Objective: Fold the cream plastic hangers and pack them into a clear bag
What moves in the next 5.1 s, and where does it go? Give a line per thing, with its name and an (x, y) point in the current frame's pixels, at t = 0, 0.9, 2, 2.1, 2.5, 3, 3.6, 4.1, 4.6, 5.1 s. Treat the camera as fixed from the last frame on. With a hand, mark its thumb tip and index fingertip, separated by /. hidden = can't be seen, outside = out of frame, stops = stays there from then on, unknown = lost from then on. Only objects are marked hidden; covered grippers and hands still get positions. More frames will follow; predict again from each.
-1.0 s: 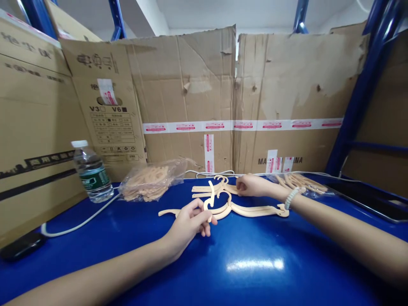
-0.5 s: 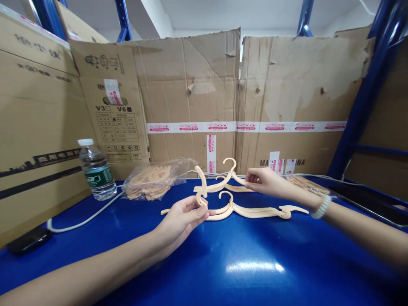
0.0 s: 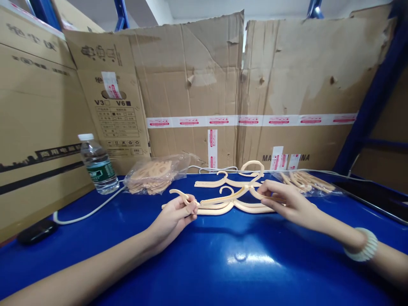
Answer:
cream plastic hanger: (248, 186) (241, 208) (237, 195) (234, 201) (236, 205) (238, 202) stops
cream hanger end clip: (187, 200) (183, 203) (182, 223) (177, 225) (176, 219) (182, 212) (183, 210) (183, 204) stops
left hand: (200, 202)/(195, 204) (199, 212)/(191, 211) (221, 287)/(240, 285) (220, 279)/(236, 273) (214, 260)/(226, 247) (214, 262)/(223, 239) (215, 256)/(223, 230) (209, 241)/(216, 218) (206, 235)/(208, 206) (206, 234)/(208, 204)
right hand: (261, 199)/(262, 201) (262, 211)/(256, 211) (256, 208)/(254, 207) (255, 217)/(254, 218) (258, 218)/(256, 220) (259, 212)/(252, 208) (260, 210)/(251, 205) stops

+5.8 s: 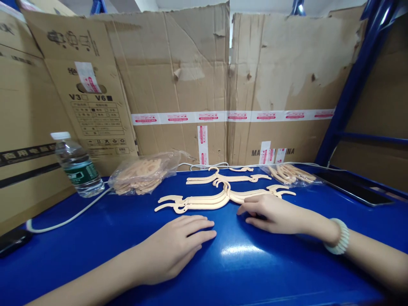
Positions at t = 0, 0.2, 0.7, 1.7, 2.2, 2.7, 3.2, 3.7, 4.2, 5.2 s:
cream plastic hanger: (217, 175) (217, 175) (217, 175) (217, 175) (217, 175) (217, 175) (217, 175) (217, 175) (217, 175) (221, 161)
cream hanger end clip: (245, 169) (245, 169) (245, 169) (245, 169) (245, 169) (245, 169) (244, 163) (211, 203) (199, 216) (153, 199)
left hand: (199, 245)/(220, 237) (198, 245)/(220, 237) (199, 245)/(219, 237) (196, 245)/(218, 238) (197, 245)/(217, 238) (197, 246)/(219, 239) (197, 246)/(219, 240) (205, 231)/(208, 215) (209, 221)/(200, 224) (186, 200)/(179, 201)
right hand: (249, 219)/(239, 220) (248, 219)/(239, 221) (249, 219)/(240, 220) (252, 159)/(251, 157) (244, 169)/(246, 169) (248, 168)/(247, 165) (247, 165)/(246, 166) (222, 218)/(223, 199) (213, 215)/(215, 203) (248, 172)/(246, 170)

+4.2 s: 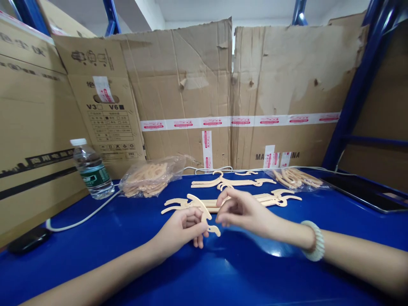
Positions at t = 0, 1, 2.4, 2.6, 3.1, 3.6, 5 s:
cream plastic hanger: (222, 180) (226, 165) (232, 189) (232, 189) (230, 188) (225, 171) (236, 202)
cream hanger end clip: (205, 217) (168, 199) (171, 199) (170, 198) (165, 199) (164, 196) (177, 212)
left hand: (214, 223)/(206, 226) (192, 202)/(186, 203) (188, 204)/(178, 206) (187, 205)/(178, 206) (185, 206)/(177, 205) (183, 196)/(175, 195) (203, 241)/(211, 234)
right hand: (218, 217)/(220, 206) (253, 176)/(251, 174) (257, 191)/(256, 191) (257, 191)/(256, 191) (256, 194)/(254, 194) (251, 192)/(251, 192) (270, 210)/(271, 210)

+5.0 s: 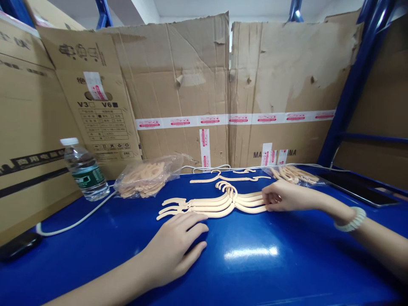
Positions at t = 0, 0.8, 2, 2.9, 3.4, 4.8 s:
left hand: (202, 241)/(211, 234) (202, 240)/(209, 230) (205, 260)/(222, 250) (206, 261)/(224, 251) (206, 261)/(223, 250) (219, 241)/(227, 240)
right hand: (268, 208)/(269, 208) (267, 205)/(270, 203) (280, 255)/(277, 240) (281, 257)/(278, 240) (281, 257)/(278, 239) (252, 172)/(253, 169)

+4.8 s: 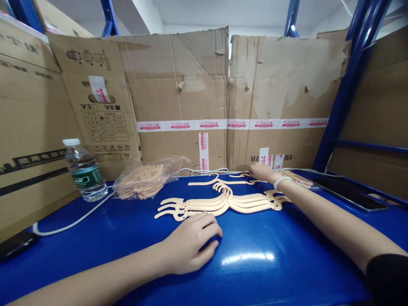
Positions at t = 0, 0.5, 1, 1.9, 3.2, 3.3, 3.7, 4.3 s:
cream plastic hanger: (217, 178) (217, 178) (217, 178) (217, 180) (230, 193) (230, 195) (227, 199) (227, 202)
cream hanger end clip: (243, 175) (242, 173) (225, 170) (181, 191) (167, 200) (169, 200) (167, 201) (162, 201)
left hand: (215, 242)/(222, 241) (215, 242)/(222, 241) (216, 223)/(221, 217) (196, 186)/(195, 196) (186, 202)/(183, 206) (187, 203)/(183, 206) (187, 207)/(182, 208) (183, 211)/(172, 208)
right hand: (248, 175)/(250, 172) (249, 176)/(248, 176) (235, 169)/(235, 171) (232, 183)/(229, 182) (247, 196)/(250, 195) (247, 196)/(250, 196) (246, 197)/(250, 198) (245, 206)/(248, 205)

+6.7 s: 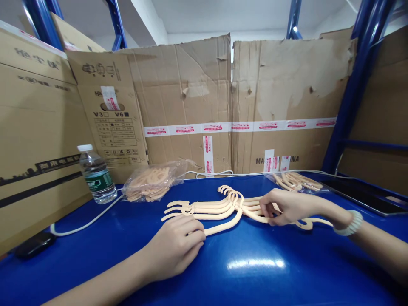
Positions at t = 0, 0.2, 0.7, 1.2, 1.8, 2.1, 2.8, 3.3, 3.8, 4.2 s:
cream plastic hanger: (231, 197) (231, 197) (231, 197) (231, 197) (229, 190) (227, 183) (224, 180) stops
cream plastic hanger: (234, 201) (234, 201) (234, 201) (234, 201) (231, 194) (228, 186) (225, 183) stops
cream plastic hanger: (236, 205) (236, 205) (236, 205) (236, 205) (232, 196) (229, 188) (227, 186) stops
cream plastic hanger: (241, 209) (242, 209) (242, 209) (237, 211) (233, 200) (230, 191) (228, 189) stops
cream hanger end clip: (183, 209) (183, 209) (183, 209) (183, 209) (186, 199) (187, 192) stops
cream hanger end clip: (179, 215) (179, 215) (179, 215) (181, 209) (184, 202) (186, 195) stops
cream hanger end clip: hidden hidden hidden hidden (181, 206) (184, 197) stops
left hand: (200, 240)/(205, 244) (200, 238)/(205, 243) (200, 238)/(205, 243) (196, 231)/(195, 234) (196, 225)/(197, 220) (197, 216)/(197, 209) (196, 220)/(198, 209) (197, 221)/(200, 213) stops
right hand: (273, 223)/(271, 222) (272, 226)/(270, 222) (275, 226)/(272, 223) (268, 226)/(266, 222) (259, 211)/(262, 209) (252, 200)/(255, 200) (257, 199)/(251, 198) (330, 169)/(327, 167) (340, 188)/(348, 184) unknown

